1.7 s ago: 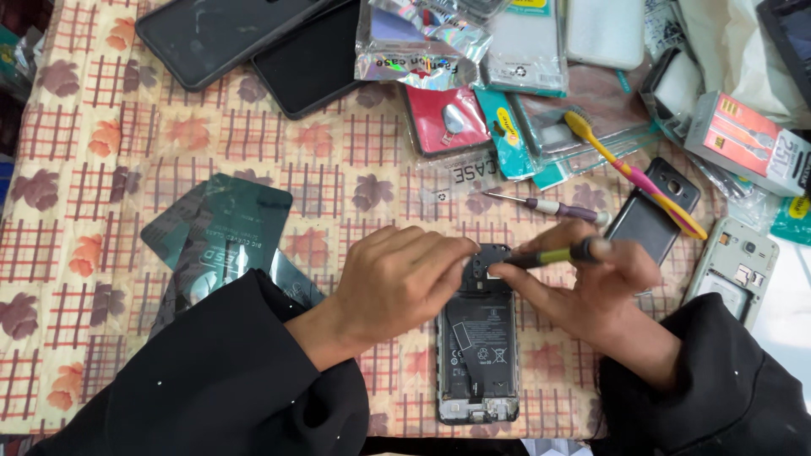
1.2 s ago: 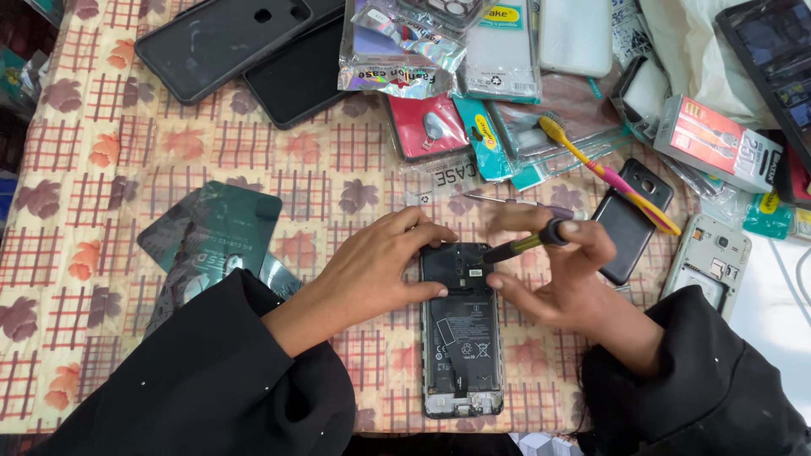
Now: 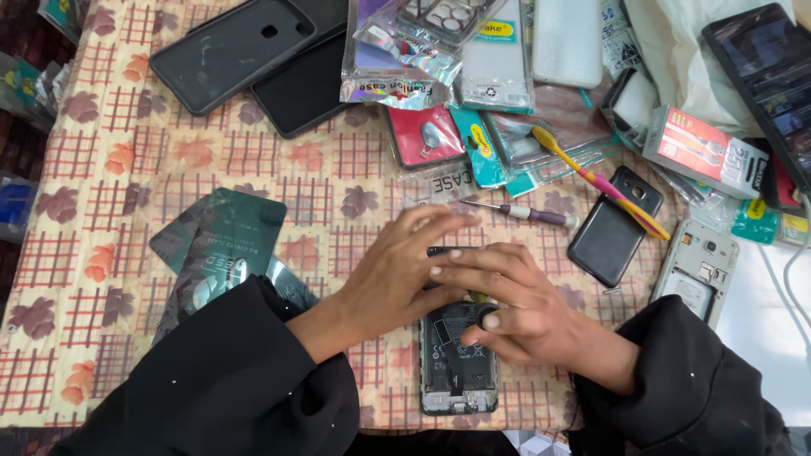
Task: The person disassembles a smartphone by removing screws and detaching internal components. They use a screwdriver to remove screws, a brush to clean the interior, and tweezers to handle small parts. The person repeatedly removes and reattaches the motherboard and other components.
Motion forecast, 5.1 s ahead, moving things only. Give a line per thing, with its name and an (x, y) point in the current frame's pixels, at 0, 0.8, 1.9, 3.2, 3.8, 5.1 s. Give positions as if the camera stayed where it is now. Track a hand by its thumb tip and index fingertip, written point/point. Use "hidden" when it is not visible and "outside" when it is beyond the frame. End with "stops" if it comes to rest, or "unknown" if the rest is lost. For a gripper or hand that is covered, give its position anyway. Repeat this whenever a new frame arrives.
left hand: (467, 296)/(474, 260) (468, 305)/(479, 282) stops
right hand: (464, 335)/(485, 315) outside outside outside outside outside

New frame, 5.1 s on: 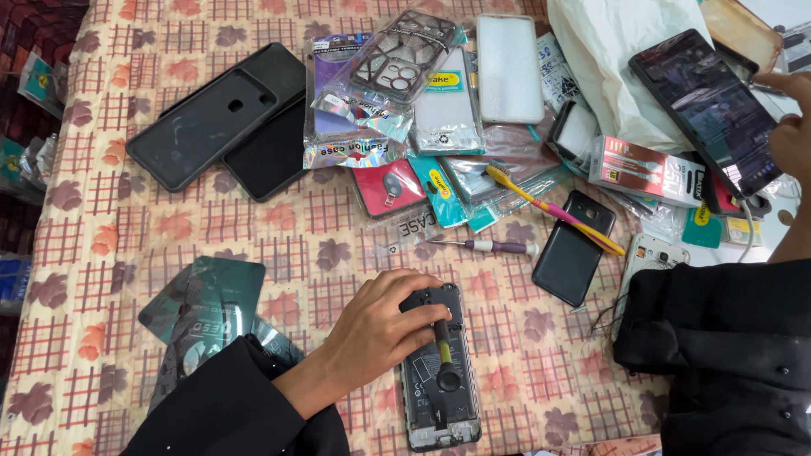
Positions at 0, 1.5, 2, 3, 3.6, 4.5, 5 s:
green and black screwdriver: (444, 347) (455, 292) (466, 276) (464, 301) (492, 273) (471, 298) (475, 280)
left hand: (435, 338)/(443, 313) (429, 345)/(431, 290) (432, 337)/(434, 293) (427, 334)/(431, 287) (409, 312)/(426, 283) (410, 317)/(419, 287) (409, 313)/(425, 283)
right hand: (798, 123)/(765, 83) (459, 315)/(478, 285) (465, 303)/(486, 271) (473, 303)/(473, 295) (471, 296)/(512, 258) (461, 321)/(491, 287) (469, 305)/(492, 267)

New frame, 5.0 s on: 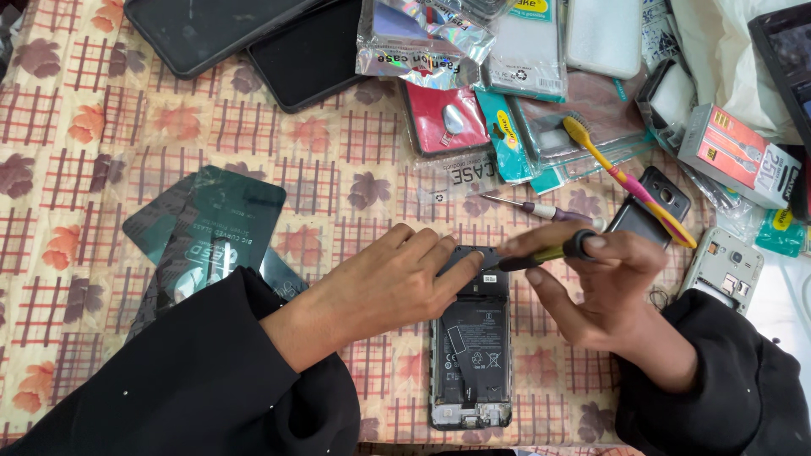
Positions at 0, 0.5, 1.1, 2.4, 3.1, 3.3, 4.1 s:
green and black screwdriver: (545, 255) (563, 245) (558, 284) (550, 341) (577, 316) (551, 277) (563, 254)
black motherboard cover plate: (480, 274) (481, 269) (398, 183) stops
left hand: (445, 277)/(472, 247) (448, 280)/(477, 253) (370, 211)/(385, 168) (451, 304)/(449, 282) (464, 305)/(456, 281) (471, 308)/(463, 256) (476, 297)/(479, 272)
right hand: (523, 280)/(583, 244) (533, 264)/(609, 232) (513, 303)/(573, 267) (525, 327)/(524, 326) (536, 301)/(543, 286) (506, 293)/(512, 252) (521, 245)/(534, 226)

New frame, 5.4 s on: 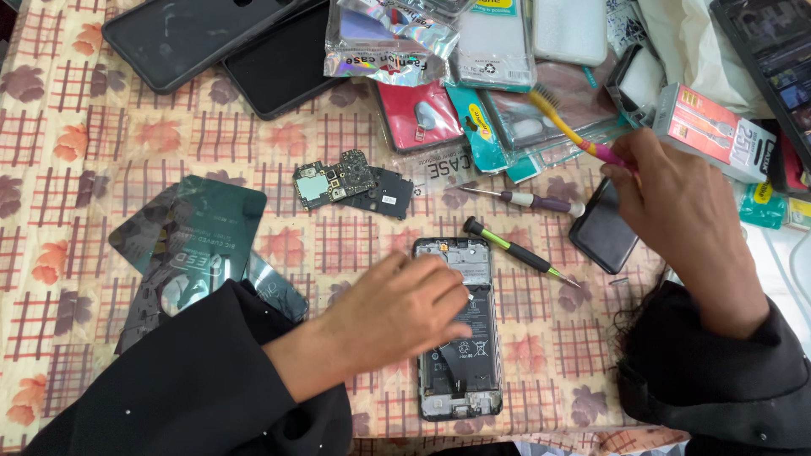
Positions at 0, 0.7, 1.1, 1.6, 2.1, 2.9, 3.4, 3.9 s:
yellow and pink toothbrush: (598, 151) (503, 239) (491, 267) (510, 271) (539, 248) (557, 235) (557, 245) (552, 256)
left hand: (469, 334)/(455, 290) (429, 339)/(435, 295) (454, 334)/(437, 295) (451, 322)/(436, 291) (461, 329)/(437, 300) (460, 330)/(434, 305) (453, 332)/(436, 301) (447, 325)/(434, 303)
right hand: (605, 171)/(622, 158) (534, 256)/(520, 230) (525, 283)/(535, 276) (533, 292)/(529, 279) (561, 260)/(558, 249) (592, 249)/(586, 233) (588, 266)/(586, 247) (573, 272)/(572, 258)

